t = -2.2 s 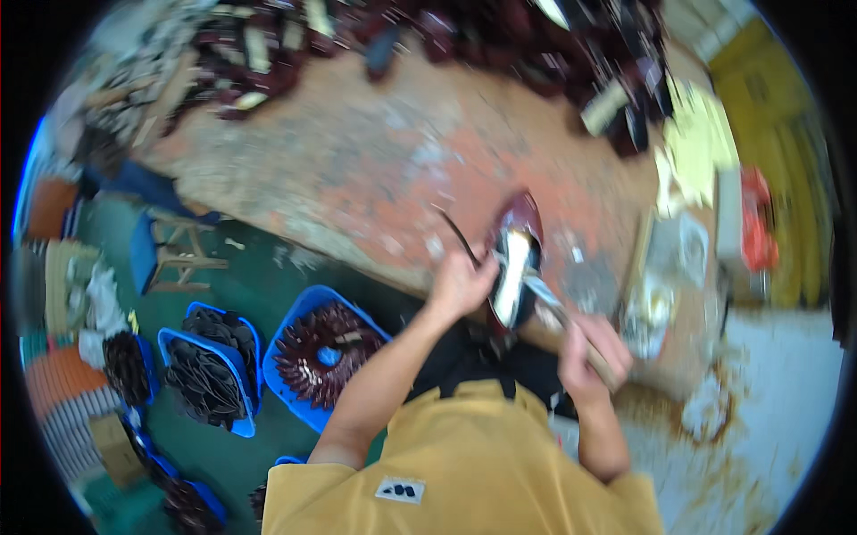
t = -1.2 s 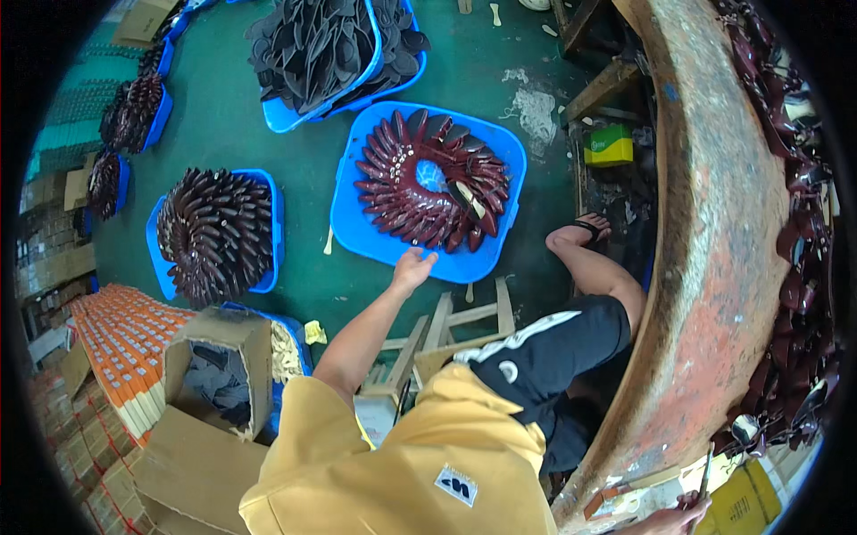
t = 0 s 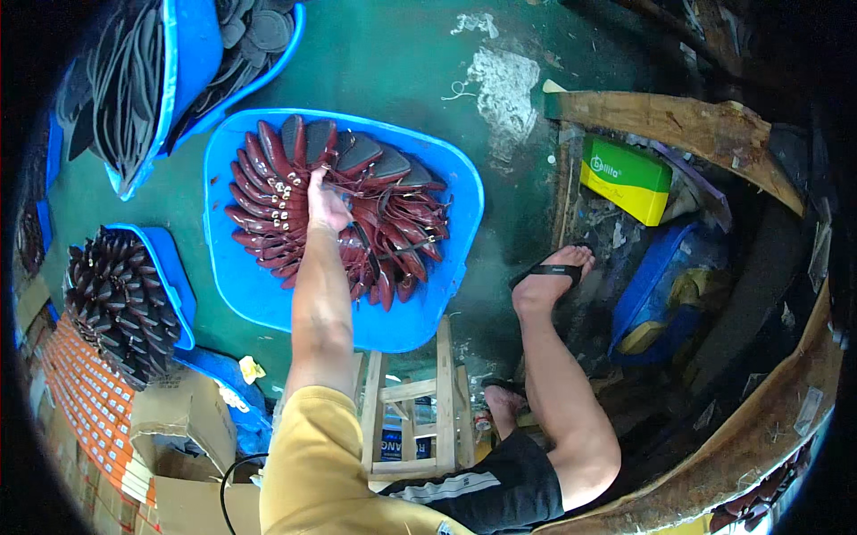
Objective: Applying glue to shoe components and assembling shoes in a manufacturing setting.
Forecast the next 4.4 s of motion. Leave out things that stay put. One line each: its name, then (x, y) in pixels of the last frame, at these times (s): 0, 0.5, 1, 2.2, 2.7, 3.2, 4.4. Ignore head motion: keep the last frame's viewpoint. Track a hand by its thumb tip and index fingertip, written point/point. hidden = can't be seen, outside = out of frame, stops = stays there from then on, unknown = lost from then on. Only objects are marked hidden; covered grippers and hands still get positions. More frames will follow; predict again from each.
nested stack of burgundy shoes: (375, 177) (373, 178) (356, 226) (685, 474) (683, 507) (688, 497) (688, 497)
burgundy pointed shoe: hidden hidden hidden (646, 494) (632, 514) (632, 514) (585, 507)
left hand: (325, 165)/(344, 170) (325, 148)/(348, 157) (358, 233)/(350, 215) (665, 481)/(665, 468) (659, 519)/(705, 501) (734, 476)/(778, 451) (600, 515)/(599, 506)
right hand: (558, 259)/(580, 246) (551, 259)/(573, 243) outside outside outside outside outside

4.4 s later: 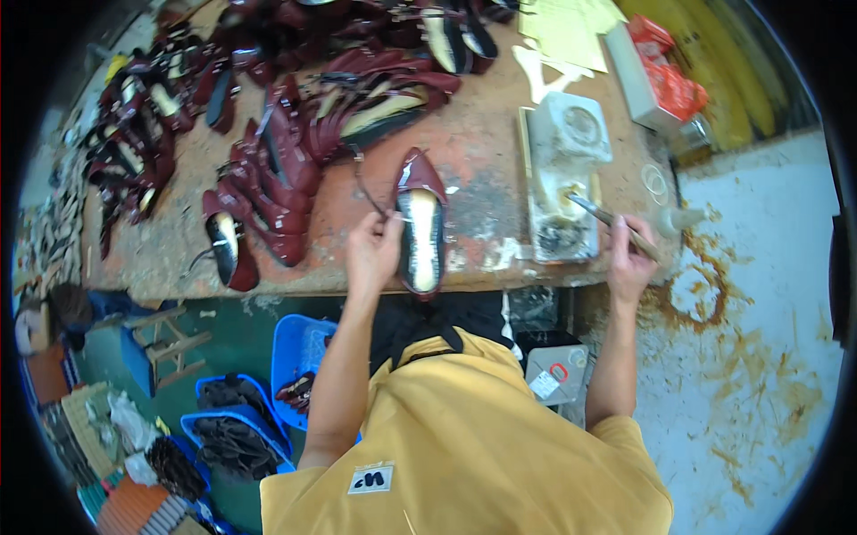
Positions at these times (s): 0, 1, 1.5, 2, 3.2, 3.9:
wooden-handled glue brush: (613, 223) (568, 226) (455, 265) (448, 267) (602, 217) (618, 222)
burgundy pointed shoe: (391, 112) (391, 112) (391, 112) (391, 112) (409, 132) (412, 213)
left hand: (398, 216)/(395, 219) (391, 219)/(396, 214) (394, 219)/(399, 217) (402, 219)/(407, 220) (384, 136)/(384, 118) (374, 203)/(380, 210)
right hand: (618, 219)/(614, 218) (588, 210)/(579, 216) (454, 259)/(455, 260) (438, 252)/(438, 247) (604, 212)/(602, 214) (624, 205)/(617, 212)

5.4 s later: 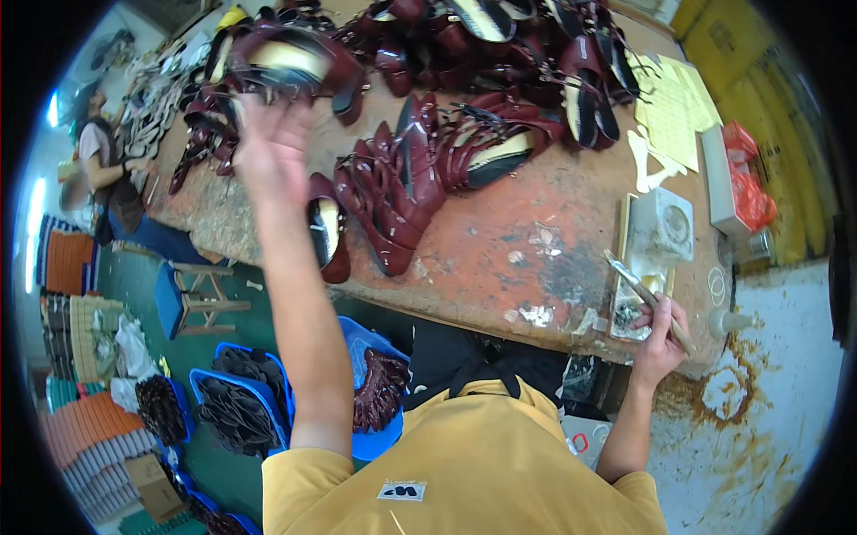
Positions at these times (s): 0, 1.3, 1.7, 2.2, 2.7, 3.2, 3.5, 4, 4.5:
wooden-handled glue brush: (649, 301) (661, 306) (539, 283) (539, 276) (655, 297) (671, 303) (683, 303) (606, 290) (547, 294)
burgundy pointed shoe: (506, 151) (517, 262) (516, 263) (516, 260) (308, 96) hidden hidden hidden hidden
burgundy pointed shoe: hidden (484, 147) (484, 147) (484, 147) (484, 147) (492, 151) (498, 251) (512, 255) (518, 257)
left hand: (280, 114)/(298, 112) (491, 249)/(495, 263) (495, 257)/(496, 254) (498, 256)/(499, 255) (271, 131)/(294, 123) (479, 148)/(469, 144) (488, 266)/(481, 258) (489, 237)/(493, 245) (496, 249)/(497, 247)
right hand: (664, 300)/(657, 292) (674, 296)/(665, 299) (535, 284)/(537, 282) (536, 277)/(536, 267) (665, 306)/(663, 296) (672, 296)/(670, 300) (684, 293)/(678, 301) (615, 285)/(610, 284) (546, 291)/(544, 292)

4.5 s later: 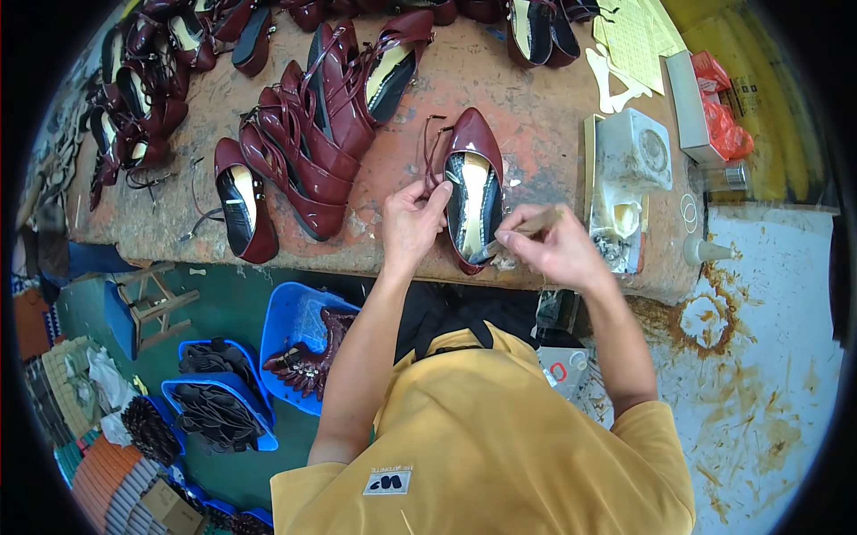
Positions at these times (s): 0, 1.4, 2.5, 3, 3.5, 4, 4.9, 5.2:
wooden-handled glue brush: (516, 234) (652, 234) (521, 250) (500, 217) (649, 241) (658, 256) (632, 253) (524, 236)
burgundy pointed shoe: (395, 70) (453, 106) (473, 203) (473, 199) (134, 37) hidden hidden hidden
burgundy pointed shoe: hidden hidden (341, 87) (341, 87) (341, 87) (324, 81) (478, 220) (481, 221)
left hand: (447, 185)/(449, 182) (439, 80)/(426, 75) (446, 199)/(446, 191) (449, 194)/(449, 188) (128, 100)/(147, 95) (303, 59)/(282, 52) (450, 202)/(441, 221) (451, 208)/(453, 220)
right hand: (515, 231)/(512, 232) (654, 230)/(653, 232) (517, 246)/(517, 246) (495, 222)/(491, 206) (670, 249)/(660, 235) (663, 254)/(658, 249) (657, 240)/(644, 244) (519, 235)/(520, 229)

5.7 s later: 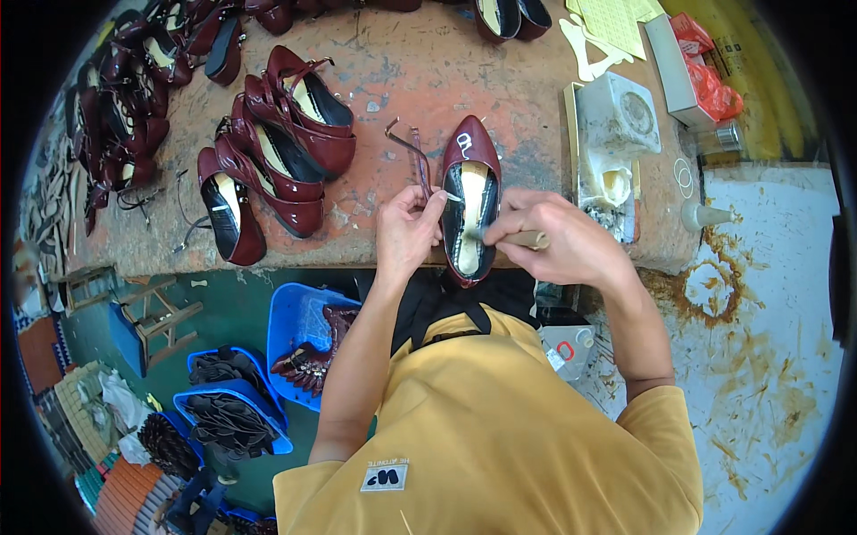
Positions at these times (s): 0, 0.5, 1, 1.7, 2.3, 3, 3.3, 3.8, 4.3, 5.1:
wooden-handled glue brush: (509, 238) (562, 241) (655, 216) (668, 207) (498, 187) (487, 196) (617, 203) (656, 208) (661, 204) (497, 220)
burgundy pointed shoe: (470, 201) (439, 176) hidden hidden hidden hidden hidden hidden hidden hidden
burgundy pointed shoe: (311, 96) (311, 96) (303, 93) (445, 182) (458, 179) (457, 178) (349, 104) hidden hidden hidden
burgundy pointed shoe: hidden hidden hidden (300, 128) (300, 128) (300, 128) (300, 128) (329, 117) (428, 178) (446, 178)
left hand: (441, 192)/(442, 197) (408, 171)/(405, 184) (283, 93)/(256, 87) (416, 166)/(408, 180) (428, 174)/(437, 189) (437, 178)/(436, 184) (316, 128)/(315, 148) (303, 119)/(290, 109) (397, 161)/(392, 166) (417, 169)/(415, 165)
right hand: (509, 247)/(496, 238) (573, 251)/(573, 239) (659, 215)/(655, 208) (675, 192)/(666, 201) (490, 183)/(490, 174) (487, 197)/(478, 185) (630, 216)/(628, 201) (662, 201)/(659, 198) (672, 189)/(665, 198) (490, 215)/(489, 217)

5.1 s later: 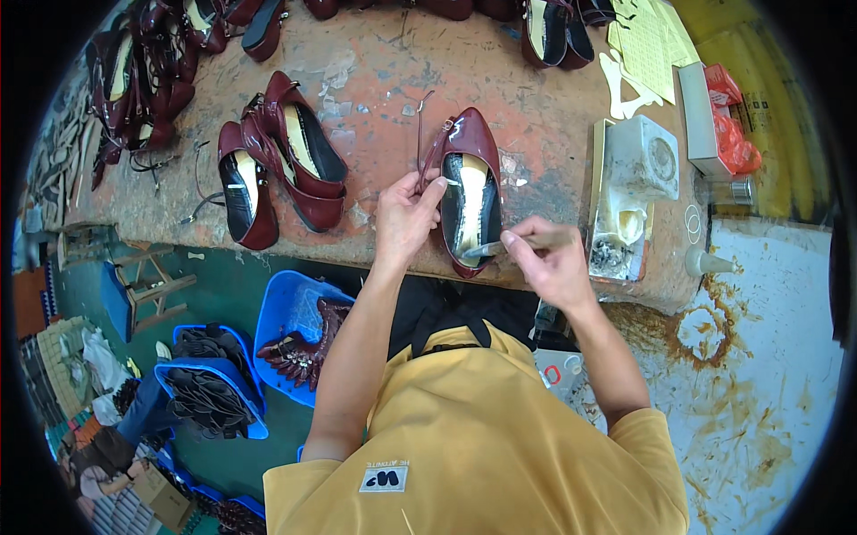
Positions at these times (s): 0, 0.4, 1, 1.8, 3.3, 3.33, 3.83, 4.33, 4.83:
wooden-handled glue brush: (516, 243) (499, 216) (626, 233) (673, 246) (492, 229) (497, 240) (653, 239) (675, 247) (620, 239)
burgundy pointed shoe: (305, 134) (305, 134) (305, 134) (400, 118) (459, 191) (461, 191) hidden hidden hidden
burgundy pointed shoe: hidden hidden hidden hidden (290, 177) (290, 177) (279, 183) (443, 194) (450, 196)
left hand: (443, 181)/(440, 176) (450, 180)/(449, 176) (179, 35)/(202, 39) (367, 125)/(359, 104) (439, 191)/(434, 192) (435, 188)/(430, 191) (259, 166)/(238, 156) (407, 175)/(406, 186) (423, 189)/(424, 180)
right hand: (510, 239)/(509, 240) (494, 210)/(492, 199) (641, 239)/(639, 225) (677, 235)/(670, 239) (477, 215)/(475, 210) (490, 223)/(487, 219) (658, 243)/(657, 234) (671, 233)/(665, 240) (641, 228)/(631, 234)

